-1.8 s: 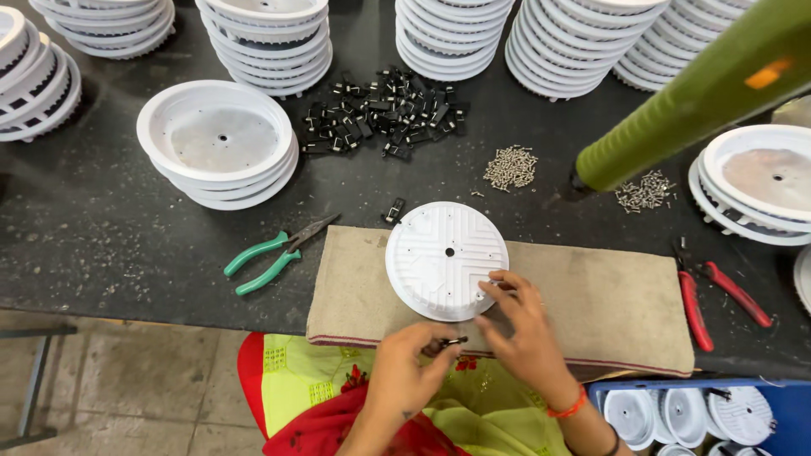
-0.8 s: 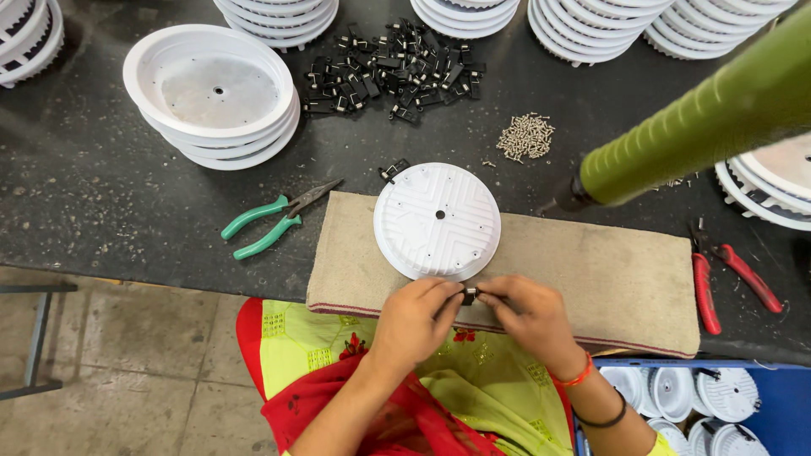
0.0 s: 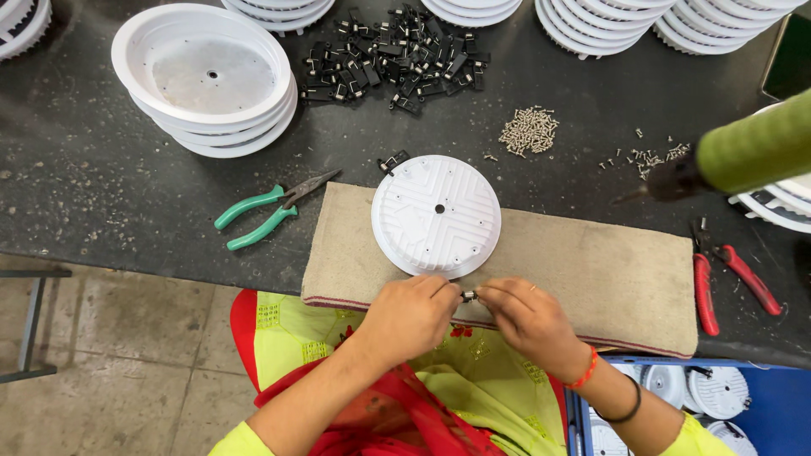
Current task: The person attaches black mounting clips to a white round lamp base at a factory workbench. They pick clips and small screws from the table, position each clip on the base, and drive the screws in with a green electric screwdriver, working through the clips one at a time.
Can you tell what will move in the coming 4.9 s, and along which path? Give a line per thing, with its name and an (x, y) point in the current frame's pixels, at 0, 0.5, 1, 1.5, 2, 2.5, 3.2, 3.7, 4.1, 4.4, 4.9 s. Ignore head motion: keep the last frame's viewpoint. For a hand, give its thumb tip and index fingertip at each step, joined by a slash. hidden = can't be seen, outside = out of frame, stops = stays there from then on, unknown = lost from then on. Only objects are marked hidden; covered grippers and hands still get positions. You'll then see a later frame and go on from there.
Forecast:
black spring mounting clip: (468, 296) (475, 278) (481, 317) (473, 266) (491, 270) (472, 278) (490, 307) (472, 281) (468, 284) stops
left hand: (453, 303)/(451, 296) (459, 284)/(463, 292) (477, 316)/(475, 322) (458, 248)/(447, 238) (472, 265)/(458, 249) (458, 248)/(442, 251) (486, 321)/(472, 316) (467, 277)/(447, 261) (463, 266)/(466, 249) (483, 255)/(485, 250) (461, 270)/(454, 267)
right hand: (491, 305)/(482, 291) (488, 291)/(480, 283) (490, 319)/(490, 325) (469, 278)/(486, 276) (466, 278)/(483, 258) (452, 282)/(456, 254) (491, 328)/(491, 304) (466, 293)/(481, 291) (459, 292)/(482, 294) (468, 307)/(472, 293) (468, 309)/(464, 290)

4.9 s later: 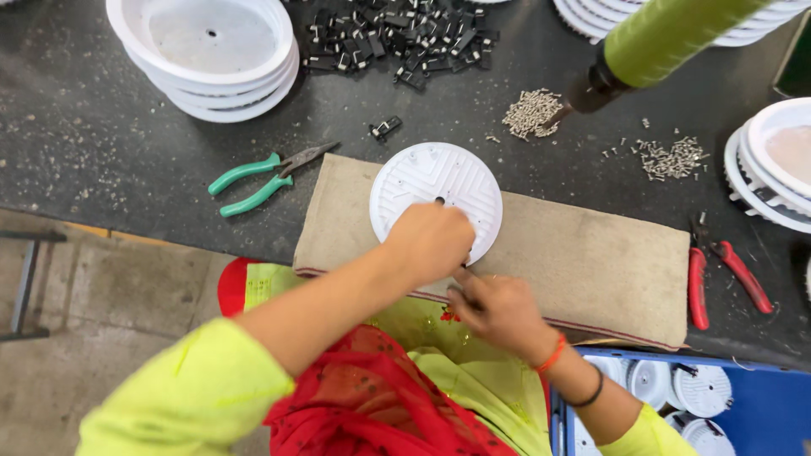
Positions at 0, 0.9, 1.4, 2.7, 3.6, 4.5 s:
black spring mounting clip: (461, 270) (476, 250) (480, 245) (484, 246) hidden (472, 240)
green electric screwdriver: (659, 41) (659, 41) (659, 41) (666, 250) (645, 260) (697, 187)
left hand: (456, 253)/(449, 249) (476, 251)/(461, 249) (484, 251)/(468, 247) (487, 257)/(473, 251) (481, 262)/(480, 262) (478, 259)/(472, 222)
right hand: (461, 292)/(458, 272) (522, 140)/(522, 132) (507, 243)/(501, 231) (626, 227)/(647, 212) (604, 246)/(632, 219) (682, 227)/(643, 178)

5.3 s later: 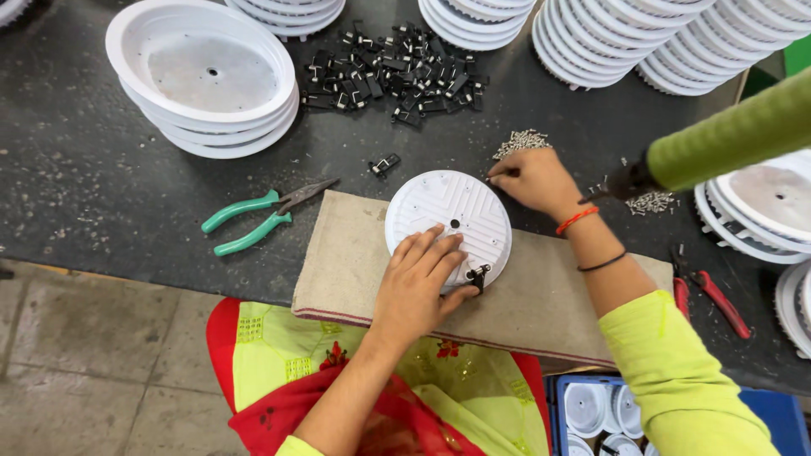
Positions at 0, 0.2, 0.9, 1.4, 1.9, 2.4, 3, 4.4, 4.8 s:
white round lamp base: (449, 228) (449, 228) (449, 228) (449, 228) (449, 228) (449, 228) (449, 228) (439, 286) (440, 245)
black spring mounting clip: (478, 276) (478, 276) (478, 276) (478, 276) (478, 276) (478, 276) (478, 276) (389, 259) (421, 190)
green electric screwdriver: (722, 142) (722, 142) (722, 142) (722, 142) (703, 210) (625, 255) (620, 259) (700, 218) (680, 248)
small silver screw: hidden (492, 179) (473, 273) (474, 273) hidden hidden hidden hidden hidden
left hand: (473, 290)/(460, 255) (473, 292)/(460, 256) (472, 292)/(466, 253) (470, 290)/(466, 254) (494, 286)/(462, 231) (497, 287)/(464, 232) (502, 291)/(469, 233) (418, 256)/(397, 228) (434, 194)/(427, 175)
right hand: (495, 176)/(490, 170) (500, 179)/(495, 172) (482, 281)/(480, 268) (487, 286)/(475, 271) (688, 221)/(716, 199) (585, 242)/(602, 231) (568, 244)/(592, 234) (718, 207)/(720, 199) (598, 248)/(613, 234)

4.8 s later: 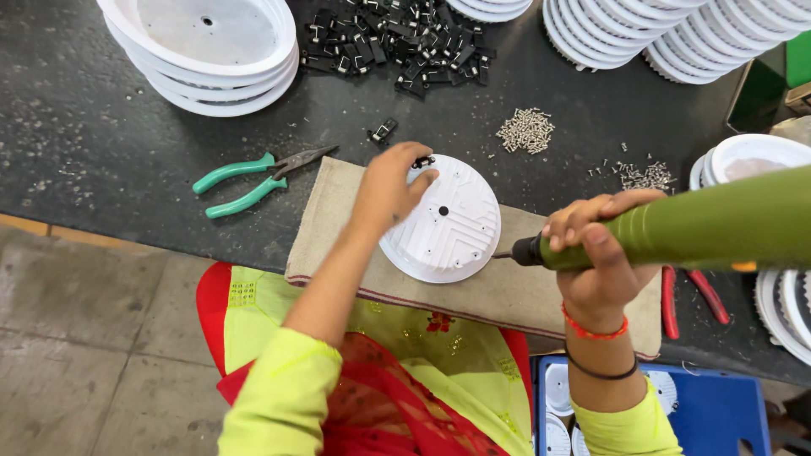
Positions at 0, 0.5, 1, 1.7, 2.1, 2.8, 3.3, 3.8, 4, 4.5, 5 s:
black spring mounting clip: (381, 130) (381, 130) (385, 138) (427, 249) (441, 283) (448, 279) (450, 279) (450, 286) (451, 278) (458, 306) (461, 277)
green electric screwdriver: (678, 228) (634, 240) (631, 238) (655, 218) (762, 141) stops
left hand: (433, 169)/(426, 150) (393, 146)/(374, 120) (391, 151)/(383, 127) (435, 259)/(428, 235) (443, 292)/(440, 275) (434, 281)/(437, 272) (436, 292)/(435, 276) (437, 291)/(434, 291) (440, 280)/(439, 290) (445, 293)/(452, 307) (457, 271)/(437, 271)
right hand: (596, 227)/(612, 214) (555, 240)/(577, 227) (554, 244)/(573, 229) (560, 237)/(576, 214) (466, 277)/(469, 251) (467, 287)/(463, 272) (471, 285)/(465, 274) (465, 288)/(462, 281) (468, 278)/(460, 274) (471, 305)/(470, 310) (463, 285)/(468, 288)

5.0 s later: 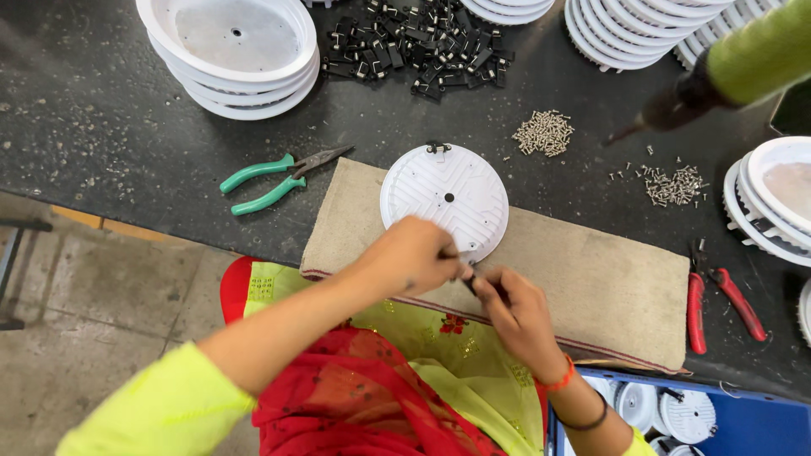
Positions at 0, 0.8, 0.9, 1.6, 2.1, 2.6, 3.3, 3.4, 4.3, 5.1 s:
black spring mounting clip: (471, 279) (468, 308) (462, 312) (449, 322) (426, 327) (424, 329) (427, 347) (425, 348) (410, 329) hidden
red-handled cutters: (711, 294) (711, 294) (711, 294) (711, 294) (711, 294) (709, 314) (510, 367) (509, 368) (538, 396) (703, 305)
left hand: (469, 274)/(450, 273) (473, 317)/(472, 308) (475, 320)/(465, 320) (468, 324)/(466, 316) (456, 318)/(462, 312) (464, 329)/(466, 322) (470, 346)/(473, 334) (467, 348)/(469, 335) (446, 326)/(457, 319) (474, 333)/(486, 341)
right hand: (477, 288)/(482, 291) (490, 314)/(483, 318) (485, 321)/(481, 326) (512, 345)/(496, 335) (573, 336)/(563, 307) (687, 331)/(724, 300) (487, 376)/(493, 322) (484, 374)/(493, 323) (535, 415)/(504, 365) (486, 355)/(486, 338)

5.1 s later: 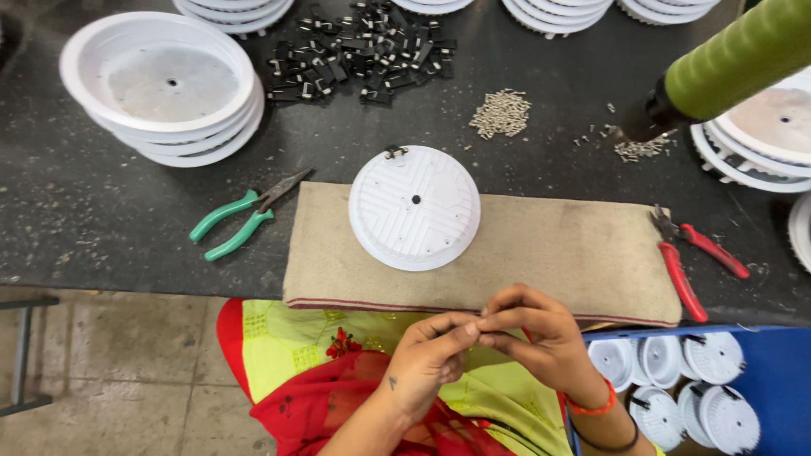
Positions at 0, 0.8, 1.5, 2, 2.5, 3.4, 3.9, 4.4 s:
black spring mounting clip: hidden (428, 299) (461, 305) (473, 317) (468, 291) (481, 307) (486, 317) (462, 263)
left hand: (471, 324)/(485, 330) (458, 296)/(442, 280) (453, 314)/(448, 288) (462, 332)/(457, 317) (459, 304)/(454, 281) (480, 323)/(474, 309) (479, 327)/(478, 313) (462, 265)/(463, 248)
right hand: (486, 343)/(482, 327) (475, 343)/(473, 329) (488, 310)/(486, 299) (495, 321)/(491, 312) (493, 296)/(500, 278) (504, 299)/(502, 288) (507, 318)/(509, 310) (484, 259)/(481, 249)

